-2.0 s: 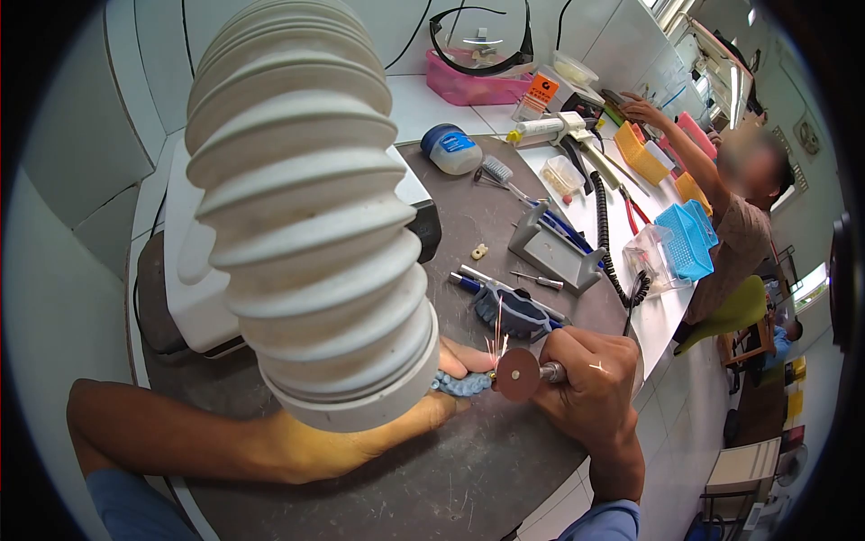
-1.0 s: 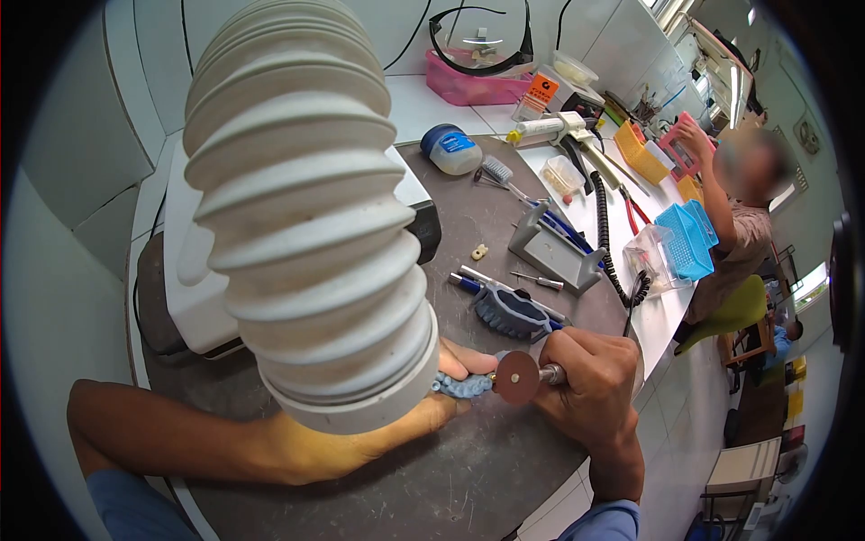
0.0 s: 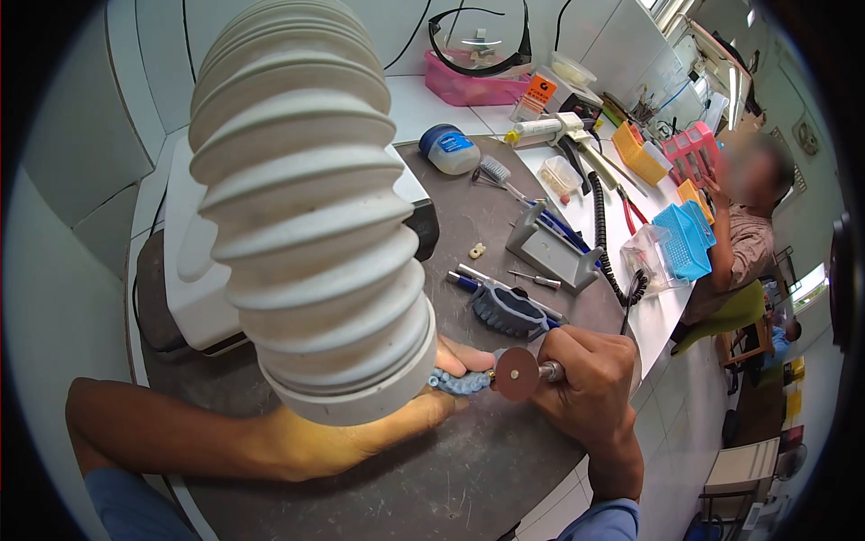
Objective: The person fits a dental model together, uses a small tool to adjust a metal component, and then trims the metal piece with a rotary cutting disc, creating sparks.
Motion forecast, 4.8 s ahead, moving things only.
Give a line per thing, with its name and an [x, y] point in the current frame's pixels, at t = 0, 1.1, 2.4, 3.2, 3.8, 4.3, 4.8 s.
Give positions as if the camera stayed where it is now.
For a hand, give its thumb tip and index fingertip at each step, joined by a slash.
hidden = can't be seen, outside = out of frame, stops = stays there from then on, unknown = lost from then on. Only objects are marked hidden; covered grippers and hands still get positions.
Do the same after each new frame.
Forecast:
light blue dental model with metal abutment: [461, 383] [484, 324] [496, 296] [497, 298] [504, 304] [467, 314] [467, 320]
rotary handpiece with brown cutting disc: [546, 372] [607, 300] [596, 287] [597, 297] [602, 292] [597, 328] [583, 326]
left hand: [445, 407]/[444, 373] [495, 317]/[485, 259] [454, 265]/[488, 278] [459, 268]/[483, 282] [467, 289]/[481, 282] [474, 350]/[456, 308] [481, 357]/[461, 317]
right hand: [495, 382]/[551, 369] [579, 299]/[607, 289] [546, 292]/[547, 262] [541, 298]/[548, 278] [541, 298]/[550, 270] [523, 351]/[544, 301] [520, 334]/[533, 308]

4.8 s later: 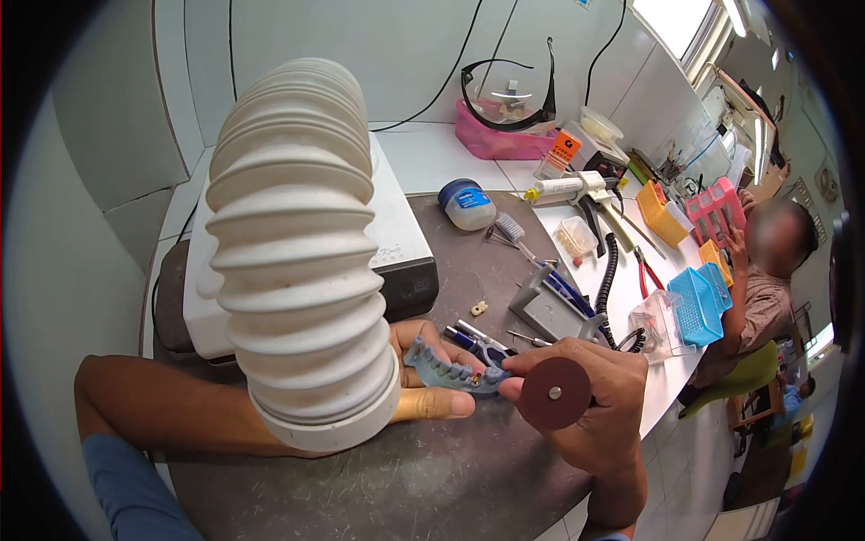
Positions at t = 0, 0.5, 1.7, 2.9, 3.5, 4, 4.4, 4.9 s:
light blue dental model with metal abutment: [453, 375] [482, 385] [446, 398] stops
rotary handpiece with brown cutting disc: [565, 394] [563, 381] [520, 388] [513, 391] stops
left hand: [460, 411]/[447, 371] [481, 407]/[477, 350] [446, 419]/[470, 395] [453, 423]/[476, 385] [455, 418]/[476, 404] [448, 424]/[477, 387] [451, 423]/[479, 384] [451, 424]/[484, 380]
right hand: [501, 395]/[518, 371] [519, 387]/[520, 346] [462, 406]/[530, 387] [469, 401]/[524, 388] [469, 403]/[522, 388] unknown

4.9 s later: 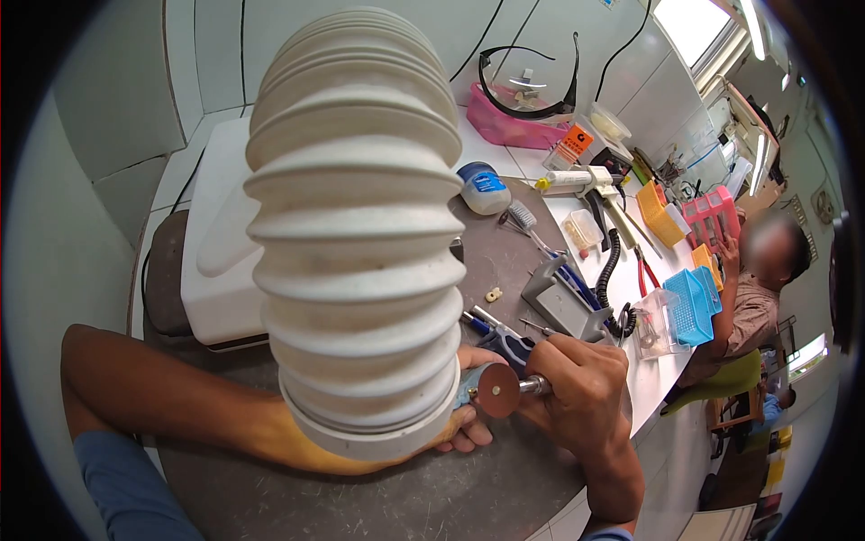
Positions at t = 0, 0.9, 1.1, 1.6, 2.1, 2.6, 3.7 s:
left hand: [476, 414]/[503, 368] [466, 424]/[495, 373] [467, 424]/[493, 374] [442, 422]/[482, 382] unknown

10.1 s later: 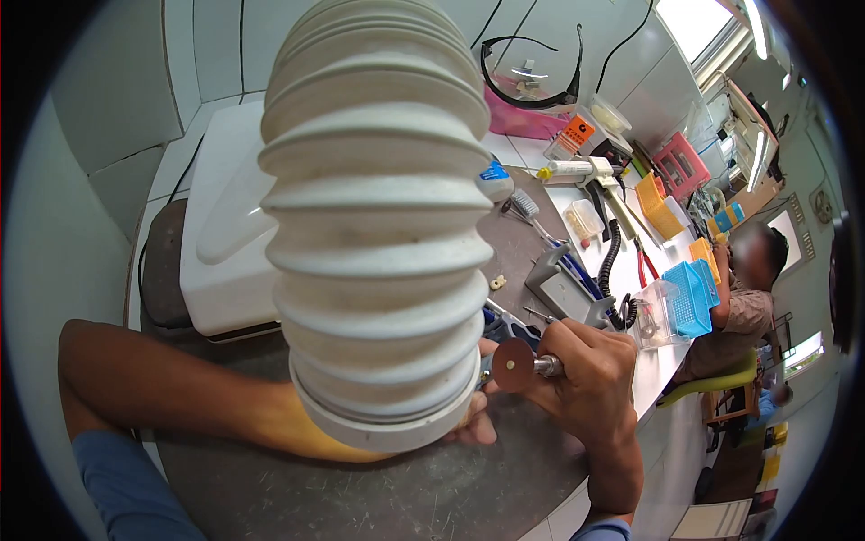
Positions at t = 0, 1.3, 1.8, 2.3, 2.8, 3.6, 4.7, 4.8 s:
rotary handpiece with brown cutting disc: [543, 365] [583, 391] [563, 357] [555, 369] stops
right hand: [492, 381]/[554, 366] [515, 397]/[541, 362] [499, 401]/[558, 363] [494, 408]/[553, 369] stops

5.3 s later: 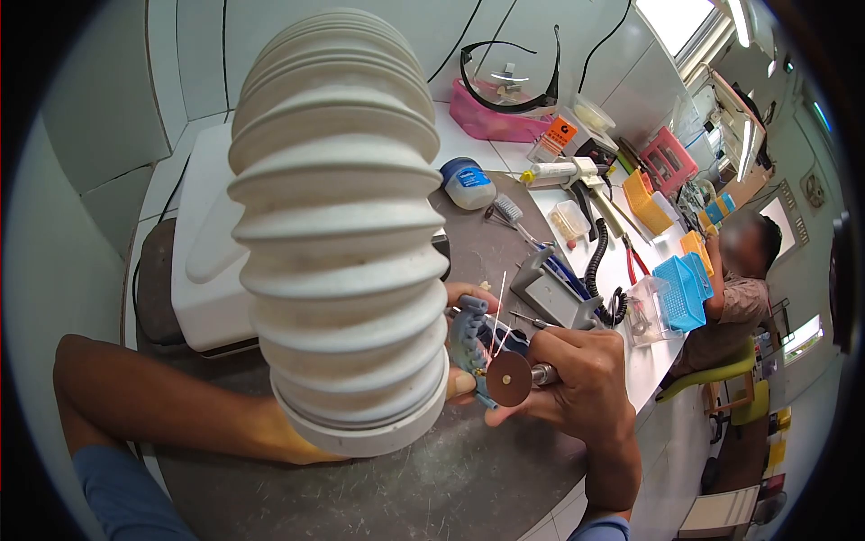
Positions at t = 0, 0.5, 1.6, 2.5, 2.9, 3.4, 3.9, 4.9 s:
left hand: [473, 390]/[477, 305] [478, 389]/[481, 303] [462, 388]/[479, 304] [463, 389]/[477, 306] [464, 389]/[474, 308] [448, 414]/[456, 329] [443, 396]/[460, 322] unknown

